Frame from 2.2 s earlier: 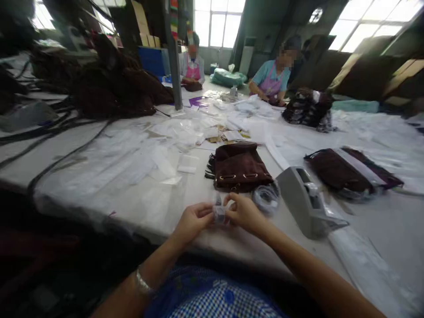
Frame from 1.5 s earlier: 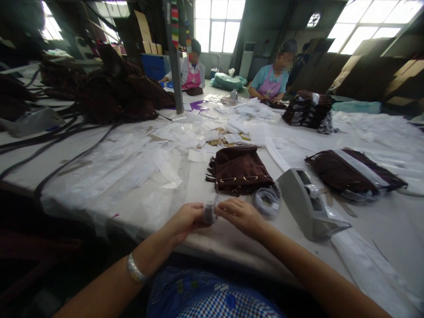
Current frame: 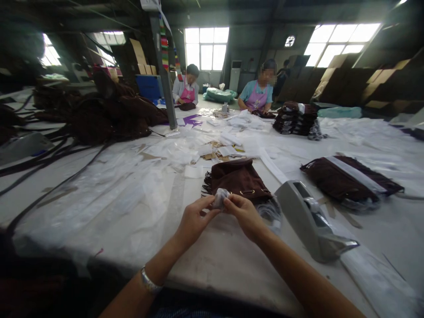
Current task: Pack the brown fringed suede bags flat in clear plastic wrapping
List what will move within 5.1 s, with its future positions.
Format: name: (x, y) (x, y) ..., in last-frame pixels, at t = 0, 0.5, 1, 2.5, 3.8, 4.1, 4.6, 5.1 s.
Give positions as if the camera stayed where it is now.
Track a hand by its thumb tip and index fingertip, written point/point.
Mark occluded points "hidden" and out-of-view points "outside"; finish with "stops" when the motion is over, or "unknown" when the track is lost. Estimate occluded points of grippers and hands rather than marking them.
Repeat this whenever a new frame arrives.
small wrapped strap bundle: (221, 199) (220, 199) (219, 200) (222, 213) (223, 200) (223, 200) (228, 203) (230, 202)
small cardboard strip: hidden hidden hidden (203, 148) (233, 210) (234, 209) (233, 208) hidden
left hand: (220, 210)/(220, 199) (218, 208)/(225, 202) (220, 206)/(218, 202) (219, 217)/(219, 219) (222, 205)/(214, 199) (222, 205)/(214, 199) (226, 208)/(218, 202) (228, 209)/(221, 203)
right hand: (224, 200)/(221, 204) (220, 204)/(219, 207) (221, 203)/(217, 204) (210, 153)/(207, 151) (239, 215)/(234, 212) (240, 214)/(234, 211) (236, 210)/(230, 206) (230, 207)/(225, 210)

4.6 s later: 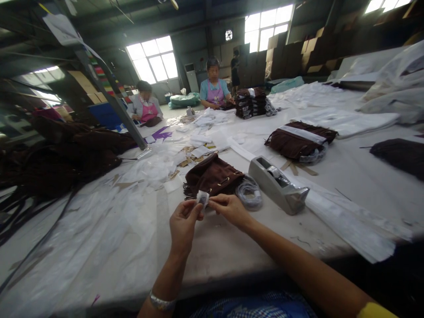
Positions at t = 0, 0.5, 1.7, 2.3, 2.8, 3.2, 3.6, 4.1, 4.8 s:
small cardboard strip: (208, 202) hidden (195, 204) (209, 206) (199, 209) (200, 207) (196, 208) (196, 207) hidden
right hand: (210, 203)/(206, 202) (204, 202)/(202, 206) (204, 208)/(203, 208) (211, 198)/(205, 199) (203, 210)/(205, 207) (204, 208)/(208, 204) (204, 209)/(208, 206) (201, 212)/(205, 211) (204, 206)/(210, 208)

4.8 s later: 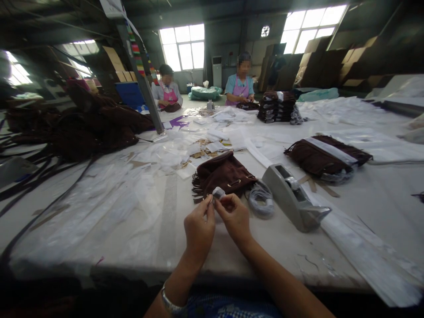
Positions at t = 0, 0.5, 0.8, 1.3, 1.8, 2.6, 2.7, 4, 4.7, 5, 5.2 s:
piece of clear tape: hidden hidden hidden hidden hidden (325, 220) (324, 220) (218, 197) (214, 193) (213, 193) hidden
left hand: (213, 205)/(213, 195) (220, 208)/(217, 191) (217, 203)/(218, 194) (222, 200)/(219, 196) (218, 203)/(211, 193) (215, 201)/(209, 193) stops
right hand: (216, 201)/(221, 204) (219, 202)/(219, 200) (222, 201)/(224, 198) (223, 196)/(222, 192) (316, 199)/(312, 200) (329, 219)/(327, 221) (327, 218)/(326, 220) (220, 199)/(216, 202) (220, 195)/(216, 197) (221, 196)/(216, 196) (221, 198)/(220, 195)

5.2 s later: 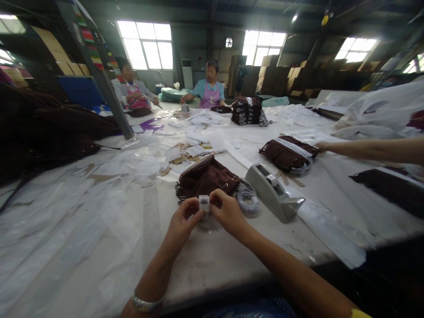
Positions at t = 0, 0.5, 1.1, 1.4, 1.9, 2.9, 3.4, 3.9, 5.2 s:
brown fringed suede bag: (207, 178) (207, 178) (210, 187) (205, 140) (211, 201) (211, 207) (209, 209) stops
small wrapped strap bundle: (204, 203) (207, 205) (216, 237) (191, 195) (175, 178) stops
large wrapped strap coil: (247, 200) (247, 200) (247, 200) (246, 182) (225, 165) stops
left hand: (204, 211)/(202, 203) (209, 217)/(206, 211) (195, 171)/(189, 166) (184, 132)/(169, 116) (180, 226)/(188, 214) (203, 231)/(188, 207) (206, 232)/(212, 225) (210, 231)/(224, 214) (211, 243)/(227, 221)
right hand: (212, 206)/(211, 203) (211, 210)/(213, 207) (222, 170)/(223, 169) (226, 135)/(223, 127) (246, 192)/(238, 188) (246, 222)/(239, 203) (243, 225)/(238, 214) (247, 224)/(241, 211) (247, 217)/(249, 233)

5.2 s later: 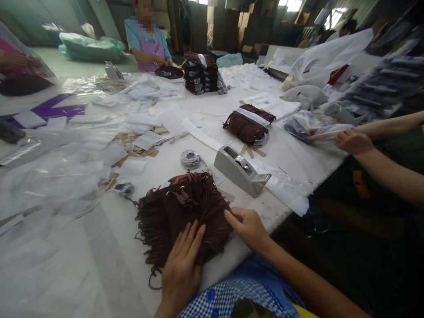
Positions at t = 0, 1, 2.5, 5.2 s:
brown fringed suede bag: (184, 217) (195, 222) (195, 224) hidden
left hand: (192, 253)/(204, 227) (203, 243)/(200, 221) (150, 282)/(149, 258) (28, 305)/(34, 265)
right hand: (224, 212)/(228, 226) (234, 229)/(227, 220) (229, 231)/(219, 233) unknown

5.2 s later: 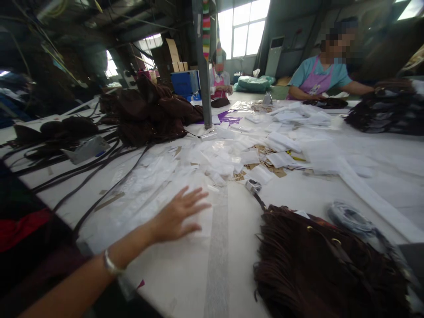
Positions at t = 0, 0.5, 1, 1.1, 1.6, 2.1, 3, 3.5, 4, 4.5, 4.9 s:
brown fringed suede bag: hidden hidden hidden (324, 289) (336, 300) (332, 298) (331, 294) (335, 299) (342, 303) (339, 309) (330, 308)
pile of clear plastic strips: (152, 199) (141, 193) (171, 197) stops
left hand: (198, 218)/(208, 200) (180, 190)/(185, 185) (187, 191)/(188, 184) (209, 223)/(212, 205) (266, 287)/(281, 281) (273, 298)/(274, 276) (275, 291)/(277, 277) outside/(311, 299) outside outside outside

